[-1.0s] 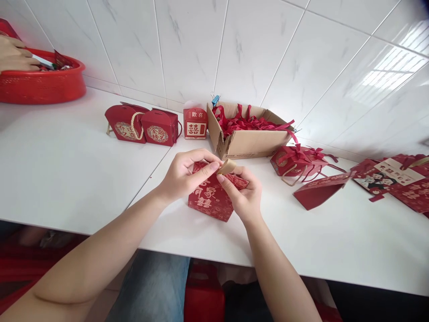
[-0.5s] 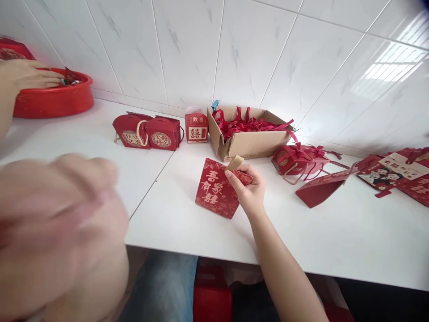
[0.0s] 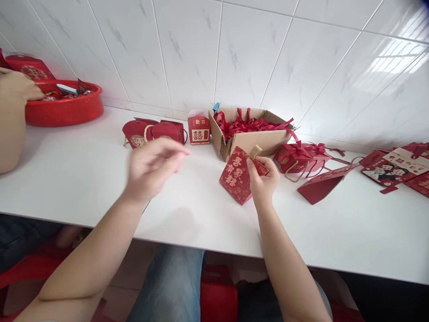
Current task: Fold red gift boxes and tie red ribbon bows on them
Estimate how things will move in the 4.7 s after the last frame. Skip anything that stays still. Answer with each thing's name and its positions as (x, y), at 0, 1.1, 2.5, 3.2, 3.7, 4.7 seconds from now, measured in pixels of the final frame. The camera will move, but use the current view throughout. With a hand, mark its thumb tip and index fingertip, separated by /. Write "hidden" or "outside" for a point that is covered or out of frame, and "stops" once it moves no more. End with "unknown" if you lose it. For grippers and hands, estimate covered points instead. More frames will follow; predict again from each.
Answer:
red patterned gift box with gold loop: (238, 175) hidden (290, 156) stops
red gift box with rounded flaps and cream label: (199, 130) (199, 130) (200, 166) (203, 171) (206, 175) (213, 190)
red satin ribbon: hidden hidden hidden (388, 68) (312, 254) (227, 218)
left hand: (193, 160)/(195, 158) (199, 168)/(199, 159) (182, 150)/(183, 152) (198, 157)/(203, 141) (207, 156)/(206, 150) (213, 177)/(227, 169)

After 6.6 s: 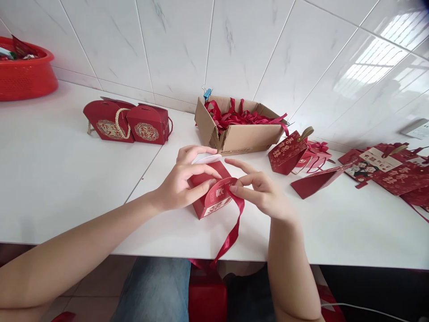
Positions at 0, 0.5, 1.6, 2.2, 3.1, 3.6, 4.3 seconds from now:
red satin ribbon: (231, 234) (229, 231) (222, 198) (219, 199) (214, 201) stops
left hand: (213, 178)/(219, 180) (215, 181)/(221, 181) (207, 146)/(207, 153) (213, 139)/(212, 134) (216, 168)/(209, 160) (215, 168)/(209, 161) (212, 168)/(211, 164)
right hand: (230, 187)/(235, 203) (225, 184)/(231, 201) (233, 162)/(234, 173) (222, 141)/(224, 152) (212, 169)/(237, 172) (213, 168)/(237, 171) (207, 163)/(228, 175)

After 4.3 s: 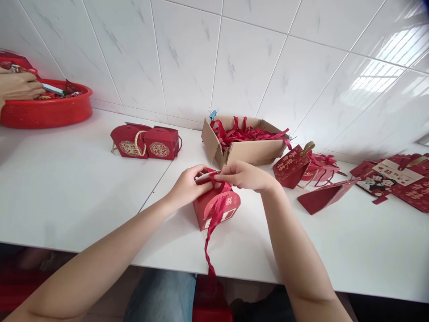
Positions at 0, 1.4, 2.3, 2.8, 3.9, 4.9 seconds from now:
red gift box with rounded flaps and cream label: (216, 204) (216, 202) (219, 208) (220, 206) (223, 210) (226, 220)
red satin ribbon: (216, 215) (221, 205) (218, 198) (221, 193) (205, 197) (225, 153)
left hand: (216, 182)/(216, 178) (195, 157)/(202, 147) (221, 192)/(222, 191) (221, 192)/(222, 191) (205, 237)/(199, 226) (235, 104)/(244, 93)
right hand: (211, 179)/(230, 189) (212, 164)/(215, 169) (249, 138)/(250, 143) (254, 132)/(254, 140) (251, 193)/(247, 187) (270, 115)/(258, 126)

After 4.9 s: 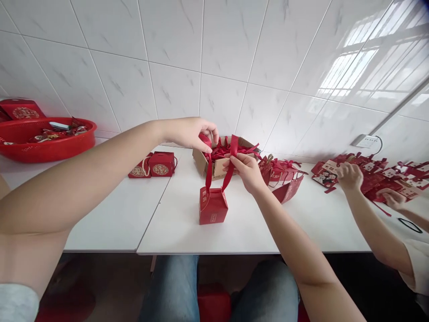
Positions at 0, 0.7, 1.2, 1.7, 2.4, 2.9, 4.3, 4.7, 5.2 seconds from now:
red satin ribbon: (209, 174) (216, 163) (217, 162) (217, 162) (223, 168) (221, 191) (216, 194) stops
left hand: (211, 153)/(215, 146) (226, 147)/(229, 133) (218, 157)/(214, 159) (212, 151)/(215, 162) (228, 153)/(227, 158) (191, 163)/(188, 168) (214, 193)/(212, 193) (211, 189)/(208, 193) (211, 189)/(208, 192)
right hand: (229, 154)/(226, 157) (218, 151)/(219, 159) (224, 146)/(218, 154) (221, 159)/(229, 170) (231, 172)/(226, 174) (265, 212)/(261, 220) (222, 197)/(220, 194) (226, 194)/(228, 198) (226, 196)/(232, 203)

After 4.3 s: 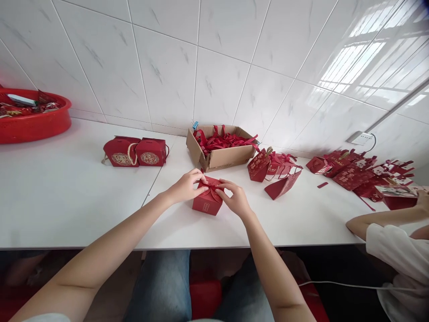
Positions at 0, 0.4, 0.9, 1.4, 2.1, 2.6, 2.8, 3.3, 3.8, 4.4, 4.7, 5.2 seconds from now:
left hand: (208, 187)/(206, 186) (205, 183)/(202, 187) (205, 182)/(202, 185) (206, 183)/(202, 184) (222, 178)/(215, 177) (220, 173)/(217, 176) (212, 174)/(211, 176) (204, 185)/(200, 188) (208, 184)/(207, 185) (217, 174)/(220, 169) (214, 181)/(209, 183) (211, 186)/(209, 179)
right hand: (217, 191)/(215, 188) (222, 188)/(223, 192) (221, 190)/(228, 198) (222, 184)/(216, 182) (214, 182)/(217, 181) (213, 182)/(211, 182) (213, 181)/(214, 184) (216, 192)/(215, 195) (211, 184)/(212, 188) (211, 186)/(212, 194) (209, 187)/(211, 194) (210, 186)/(217, 182)

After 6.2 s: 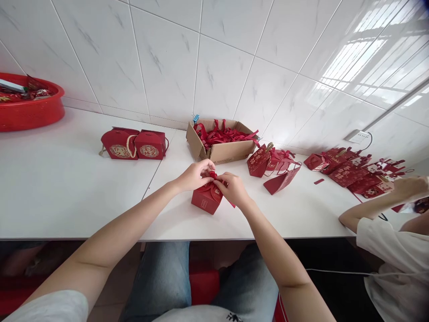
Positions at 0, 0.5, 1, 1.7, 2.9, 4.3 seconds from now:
right hand: (215, 181)/(211, 183) (215, 178)/(213, 186) (217, 177)/(214, 183) (216, 175)/(214, 184) (218, 178)/(213, 175) (224, 182)/(212, 179)

